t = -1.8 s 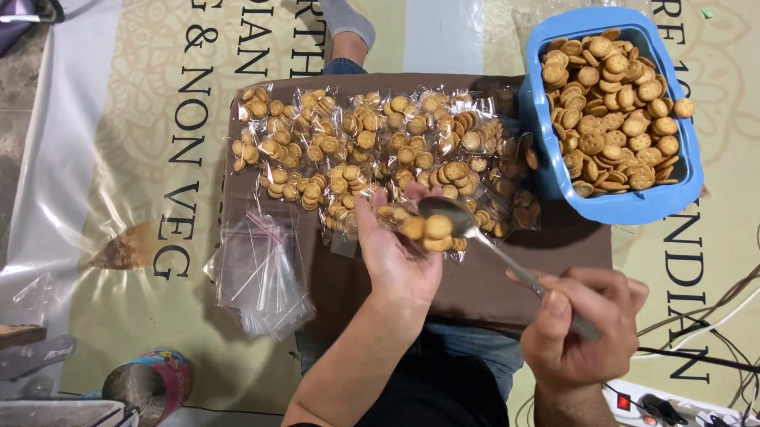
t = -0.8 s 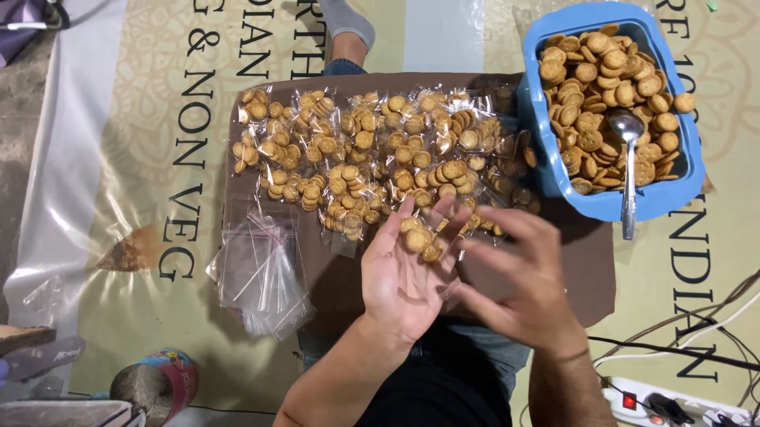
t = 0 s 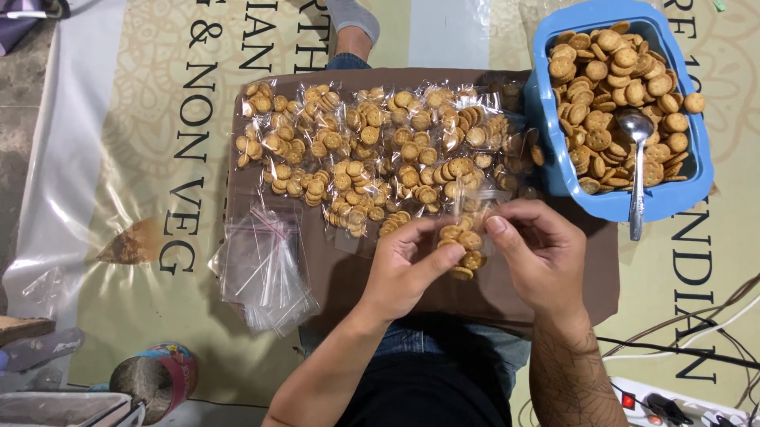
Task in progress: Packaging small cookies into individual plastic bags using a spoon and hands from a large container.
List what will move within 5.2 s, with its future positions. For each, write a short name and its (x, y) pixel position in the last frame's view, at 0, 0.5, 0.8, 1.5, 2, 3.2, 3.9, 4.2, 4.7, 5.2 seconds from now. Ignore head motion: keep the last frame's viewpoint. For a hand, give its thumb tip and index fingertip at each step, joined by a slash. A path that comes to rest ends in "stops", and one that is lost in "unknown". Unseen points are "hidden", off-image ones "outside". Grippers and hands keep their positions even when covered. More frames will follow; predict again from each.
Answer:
small clear plastic cookie bag: (463, 241) (454, 225) (449, 210) (433, 235) (389, 173) (384, 140) stops
small clear plastic cookie bag: hidden hidden hidden hidden hidden hidden hidden (263, 245) (413, 266) (432, 266)
left hand: (464, 254)/(458, 217) (443, 226)/(439, 218) (439, 234)/(431, 232) (390, 228)/(430, 219) (371, 187)/(382, 165) (251, 237)/(233, 231) (267, 237)/(261, 237) (253, 243)/(246, 231) (414, 280)/(413, 255) (426, 270)/(422, 265)
right hand: (491, 218)/(491, 214) (474, 218)/(471, 212) (467, 229)/(469, 228) (435, 245)/(431, 244) (451, 244)/(446, 229) (452, 237)/(444, 234) (451, 236)/(445, 235) (451, 240)/(450, 233) (428, 285)/(431, 230) (446, 255)/(453, 256)

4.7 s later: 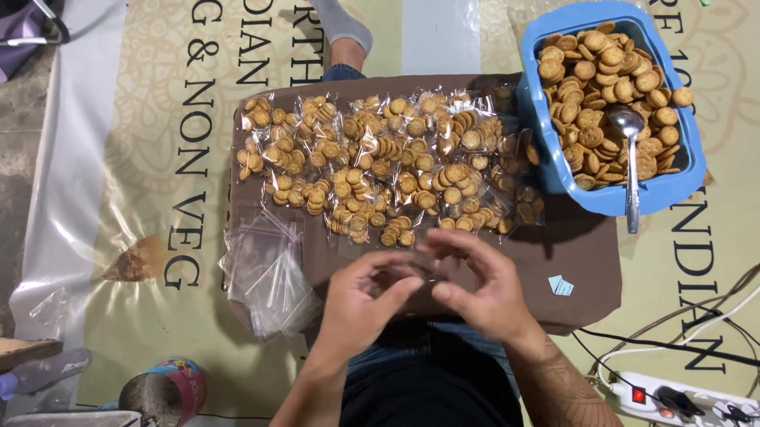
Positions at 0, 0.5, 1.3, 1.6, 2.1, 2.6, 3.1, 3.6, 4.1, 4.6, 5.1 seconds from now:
small clear plastic cookie bag: (416, 270) (435, 269) (438, 262) (434, 255) (435, 249) (421, 261) (402, 245) (397, 251) (403, 243) (403, 244) (404, 250)
left hand: (417, 284)/(416, 260) (429, 273)/(425, 269) (419, 260)/(418, 253) (419, 255)/(416, 249) (418, 252)/(414, 246) (454, 323)/(383, 214) (392, 217)/(351, 179) (387, 216)/(345, 175) (397, 221)/(368, 183) (444, 263)/(363, 181) (400, 240)/(369, 188)
right hand: (431, 288)/(432, 233) (448, 257)/(455, 258) (459, 239)/(464, 230) (451, 257)/(460, 242) (463, 237)/(469, 228) (471, 238)/(448, 241) (415, 291)/(411, 267) (427, 258)/(423, 251) (419, 270)/(403, 261) (456, 246)/(447, 235) (445, 276)/(426, 261)

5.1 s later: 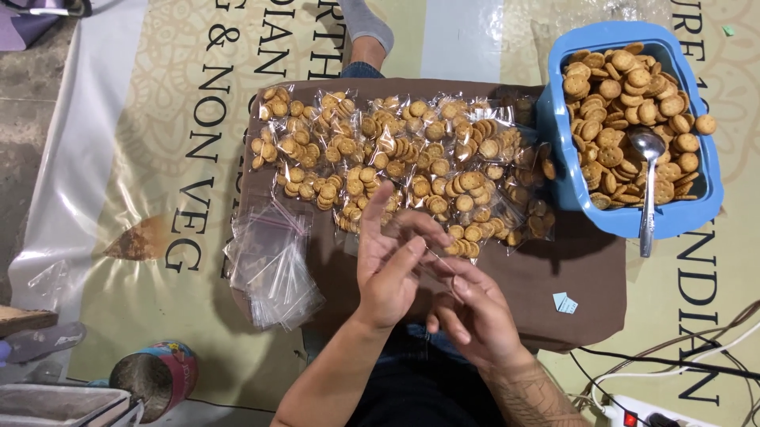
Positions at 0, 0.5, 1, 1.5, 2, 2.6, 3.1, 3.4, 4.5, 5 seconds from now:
metal spoon: (651, 180) (651, 180) (651, 180) (651, 180) (651, 180) (652, 181) (656, 177) (676, 161) (715, 178) (705, 174)
small clear plastic cookie bag: (418, 251) (408, 250) (401, 254) (400, 244) (384, 227) (352, 221) (350, 223) (351, 223) (351, 227) (365, 228)
left hand: (416, 241)/(390, 186) (398, 229)/(383, 183) (429, 247)/(366, 184) (415, 225)/(371, 184) (369, 190)/(361, 188) (328, 188)/(328, 178) (327, 190)/(325, 179) (330, 190)/(325, 180) (326, 192)/(328, 186) (332, 192)/(342, 185)
right hand: (457, 282)/(438, 265) (432, 292)/(424, 274) (430, 282)/(431, 265) (412, 286)/(412, 268) (614, 224)/(628, 217) (623, 232)/(651, 212) (669, 233)/(669, 207) (665, 204)/(685, 184) outside/(756, 185) outside/(753, 195)

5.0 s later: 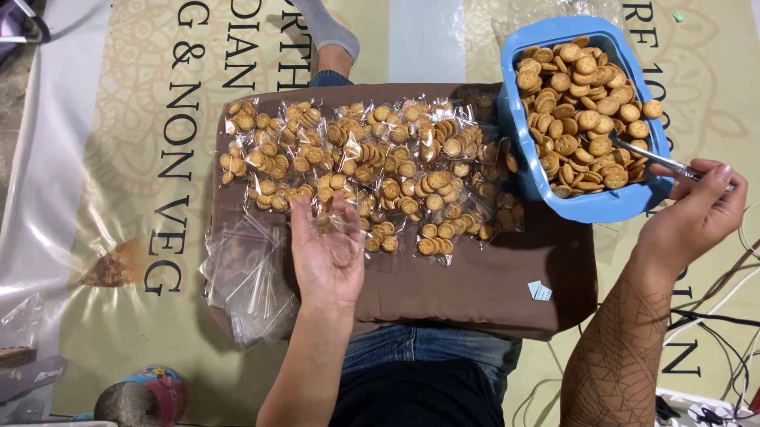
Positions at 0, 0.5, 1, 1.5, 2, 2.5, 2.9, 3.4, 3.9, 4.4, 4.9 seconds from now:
metal spoon: (653, 157) (646, 159) (500, 229) (499, 230) (636, 155) (633, 165) (621, 161) (618, 168) (619, 159) (623, 165) (608, 203)
small clear plastic cookie bag: (335, 235) (353, 234) (387, 233) (384, 233) (363, 235) (359, 236) (358, 235) (360, 234) (360, 236) (358, 236) (368, 229)
left hand: (297, 203)/(309, 194) (311, 203)/(326, 196) (346, 206)/(358, 197) (347, 208)/(363, 202) (329, 210)/(341, 207) (323, 214)/(337, 207) (324, 213)/(338, 206) (323, 215)/(339, 206) (323, 215)/(340, 205) (322, 215)/(338, 207) (332, 211)/(346, 205)
right hand: (725, 172)/(697, 173) (738, 178)/(702, 180) (590, 234)/(575, 243) (587, 283)/(575, 264) (678, 198)/(667, 185) (708, 192)/(683, 189) (703, 184)/(662, 187) (684, 178)/(655, 187) (691, 166)/(658, 179) (706, 171)/(667, 190) (705, 221)/(658, 234)

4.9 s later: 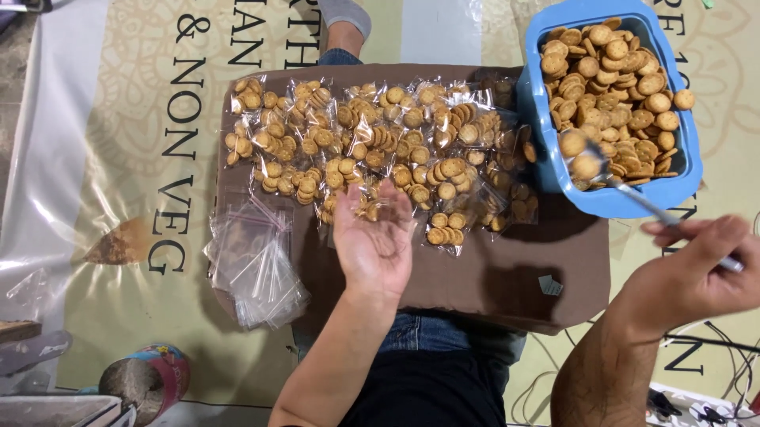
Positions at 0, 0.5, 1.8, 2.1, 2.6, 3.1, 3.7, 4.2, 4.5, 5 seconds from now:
metal spoon: (639, 198) (503, 255) (623, 158) stops
small clear plastic cookie bag: (380, 216) (405, 226) (456, 224) (449, 228) (448, 229) (449, 223) (442, 226) (438, 222) (437, 217) (448, 228)
left hand: (343, 196)/(358, 190) (366, 198)/(384, 191) (443, 253)/(447, 216) (461, 262)/(448, 222) (436, 232)/(438, 218) (444, 236)/(437, 218) (427, 224)/(431, 218) (424, 240)/(424, 236) (421, 236)/(423, 237) (418, 239)/(405, 238)
right hand: (745, 221)/(688, 232) (562, 309)/(544, 301) (485, 221)/(490, 219) (464, 225)/(468, 227) (469, 223)/(462, 218) (462, 223)/(459, 221) (459, 224)/(460, 214) (449, 239)/(456, 237) (451, 237)/(455, 241) (447, 236)/(474, 182)

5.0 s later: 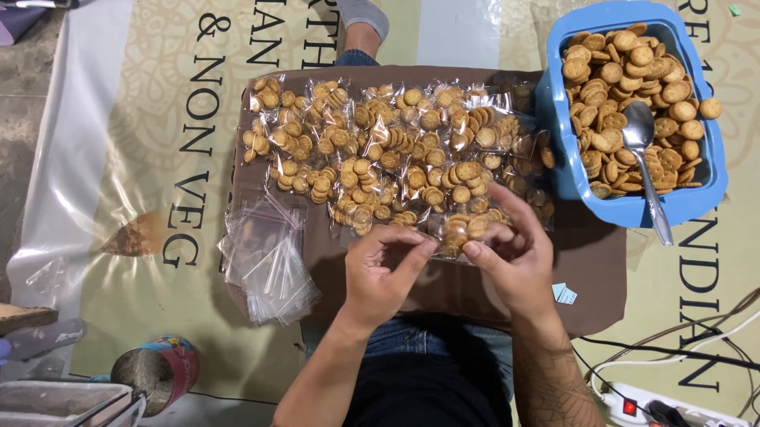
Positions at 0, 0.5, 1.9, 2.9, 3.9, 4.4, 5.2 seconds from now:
small clear plastic cookie bag: (463, 232) (439, 235) (503, 178) stops
small clear plastic cookie bag: hidden hidden hidden (335, 264) (429, 265) (448, 258) (438, 257)
left hand: (432, 243)/(419, 241) (426, 245)/(429, 219) (337, 245)/(338, 231) (326, 260)/(345, 257) (432, 264)/(427, 253) (438, 263)/(437, 255) (428, 251)/(427, 242)
right hand: (461, 240)/(489, 187) (438, 253)/(432, 254) (466, 221)/(473, 215) (415, 283)/(429, 242) (437, 261)/(451, 216) (467, 236)/(487, 216) (454, 258)/(459, 247)

